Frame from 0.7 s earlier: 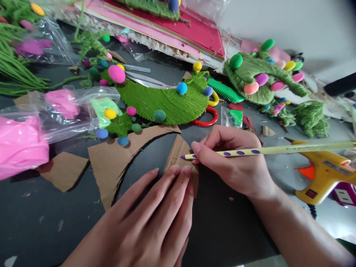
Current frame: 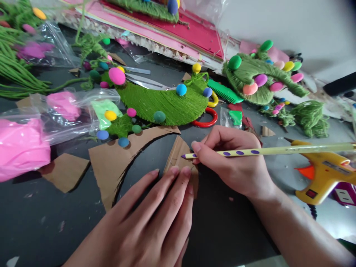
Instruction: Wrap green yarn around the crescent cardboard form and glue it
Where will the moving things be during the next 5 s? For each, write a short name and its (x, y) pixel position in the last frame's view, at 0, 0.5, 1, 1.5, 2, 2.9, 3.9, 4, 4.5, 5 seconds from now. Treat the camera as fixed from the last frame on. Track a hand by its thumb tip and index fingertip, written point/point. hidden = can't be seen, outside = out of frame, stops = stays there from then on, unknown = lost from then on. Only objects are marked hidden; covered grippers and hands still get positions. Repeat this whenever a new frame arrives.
yellow pencil with purple dots: (264, 151) (271, 145) (267, 139) (266, 139) (263, 146) (262, 147) (260, 149) (260, 148) (260, 145) (264, 143)
right hand: (192, 146)/(206, 157) (205, 127)/(209, 143) (192, 140)/(210, 153) (193, 140)/(208, 154) (190, 140)/(204, 155) (188, 142)/(201, 155) (186, 147)/(201, 159) (186, 147)/(201, 159) (188, 140)/(202, 154) (192, 137)/(205, 154)

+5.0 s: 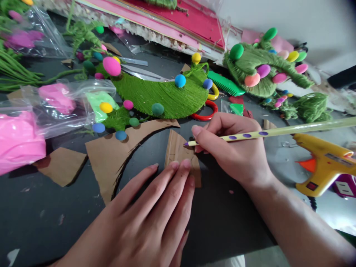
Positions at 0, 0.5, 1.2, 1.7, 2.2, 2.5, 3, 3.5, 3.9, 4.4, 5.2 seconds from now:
yellow pencil with purple dots: (266, 133) (265, 136) (261, 138) (262, 138) (262, 137) (262, 138) (262, 137) (264, 137) (264, 138) (277, 135) (272, 147)
small wedge-shaped cardboard piece: (182, 156) (182, 156) (182, 156) (182, 156) (182, 156) (182, 156) (182, 156) (182, 156) (182, 156) (178, 151) (178, 151)
large cardboard offcut with curved cutout: (114, 151) (114, 151) (114, 151) (114, 151) (114, 151) (114, 151) (114, 151) (114, 151) (114, 151) (114, 151) (146, 141)
small green yarn star with colored balls: (117, 119) (117, 119) (117, 119) (117, 119) (117, 119) (117, 119) (117, 119) (117, 119) (117, 119) (117, 119) (135, 126)
left hand: (187, 226)/(195, 181) (188, 224)/(196, 180) (188, 225)/(195, 182) (188, 224)/(195, 181) (189, 226)/(196, 181) (188, 222)/(196, 180) (187, 224)/(197, 181) (187, 225)/(196, 181) (189, 228)/(197, 183) (185, 221)/(190, 174) (182, 219)/(183, 173)
right hand: (191, 130)/(204, 147) (191, 131)/(203, 147) (189, 133)/(203, 148) (191, 131)/(203, 147) (192, 130)/(203, 147) (192, 131)/(202, 147) (193, 131)/(205, 148) (197, 133)/(206, 149) (196, 133)/(207, 149) (195, 134)/(210, 142) (190, 146)/(210, 160)

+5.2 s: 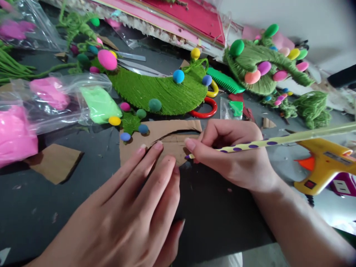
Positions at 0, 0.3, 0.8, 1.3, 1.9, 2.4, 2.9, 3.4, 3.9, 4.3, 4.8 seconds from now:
yellow pencil with purple dots: (271, 143) (265, 140) (263, 140) (262, 140) (259, 145) (259, 143) (260, 143) (259, 143) (260, 143) (262, 144) (275, 143)
small wedge-shaped cardboard piece: (175, 148) (174, 150) (174, 150) (174, 150) (174, 150) (174, 150) (174, 150) (174, 150) (174, 150) (174, 150) (182, 149)
left hand: (179, 216)/(181, 170) (178, 219)/(182, 169) (180, 221)/(184, 171) (180, 218)/(182, 170) (179, 220)/(182, 172) (177, 220)/(184, 174) (177, 218)/(183, 172) (178, 221)/(184, 173) (178, 222)/(182, 172) (177, 220)/(183, 173) (179, 215)/(191, 173)
right hand: (187, 143)/(208, 157) (184, 142)/(205, 157) (185, 145)/(205, 159) (183, 149)/(206, 160) (178, 155)/(202, 163) (180, 152)/(205, 162) (183, 151)/(206, 161) (179, 151)/(201, 162) (181, 151)/(204, 162) (184, 148)/(204, 160) (196, 118)/(204, 132)

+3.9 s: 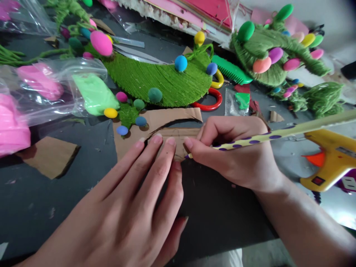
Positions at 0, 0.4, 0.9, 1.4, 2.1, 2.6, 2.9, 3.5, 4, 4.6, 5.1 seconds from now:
yellow pencil with purple dots: (273, 136) (275, 138) (292, 136) (295, 129) (270, 127) (268, 129) (277, 126) (312, 110) (306, 124) (300, 119) (301, 125)
small wedge-shaped cardboard piece: (177, 145) (177, 145) (185, 143) (182, 144) (179, 144) stops
left hand: (179, 218)/(185, 167) (179, 216)/(185, 168) (181, 211)/(194, 169) (182, 213)/(194, 167) (181, 215)/(193, 168) (182, 213)/(196, 167) (184, 214)/(196, 169) (178, 217)/(196, 171) (179, 216)/(197, 170) (180, 215)/(197, 170) (179, 212)/(198, 171)
right hand: (183, 146)/(208, 157) (187, 142)/(208, 155) (200, 109)/(208, 125) (194, 126)/(217, 140) (183, 136)/(206, 151) (185, 136)/(205, 150) (186, 138)/(205, 150) (190, 143)/(210, 156) (198, 138)/(218, 153) (197, 140)/(217, 154) (191, 144)/(213, 158)

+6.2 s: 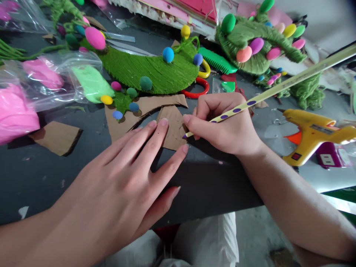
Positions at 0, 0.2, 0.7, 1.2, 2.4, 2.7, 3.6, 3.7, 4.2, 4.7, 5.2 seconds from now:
yellow pencil with purple dots: (263, 97) (262, 98) (261, 97) (260, 99) (256, 112) (243, 119) (240, 112) (239, 111) (241, 111) (243, 111) (248, 111)
left hand: (172, 186)/(186, 148) (171, 187)/(186, 149) (171, 186)/(187, 149) (173, 188)/(186, 148) (178, 194)/(183, 148) (180, 201)/(181, 147) (178, 195)/(179, 147) (179, 196)/(180, 147) (180, 195)/(180, 143) stops
right hand: (183, 121)/(203, 132) (184, 121)/(202, 132) (177, 124)/(200, 133) (183, 123)/(201, 133) (173, 111)/(188, 120) (168, 125)/(185, 128) (178, 105)/(189, 119) (178, 104)/(190, 119) (177, 112)/(199, 130) (177, 119)/(198, 131) (178, 124)/(202, 128)

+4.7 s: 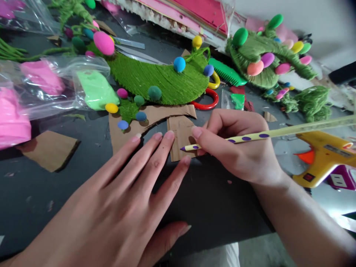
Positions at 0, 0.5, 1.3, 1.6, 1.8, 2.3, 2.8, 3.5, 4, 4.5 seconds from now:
yellow pencil with purple dots: (267, 134) (273, 135) (271, 135) (271, 134) (275, 133) (268, 136) (267, 135) (265, 132) (266, 131) (265, 134)
right hand: (187, 135)/(210, 148) (189, 140)/(215, 146) (197, 138)/(218, 150) (197, 136)/(218, 149) (197, 126)/(211, 139) (185, 139)/(207, 151) (188, 134)/(206, 149) (187, 133)/(206, 151) (186, 134)/(207, 150) (186, 138)/(209, 152)

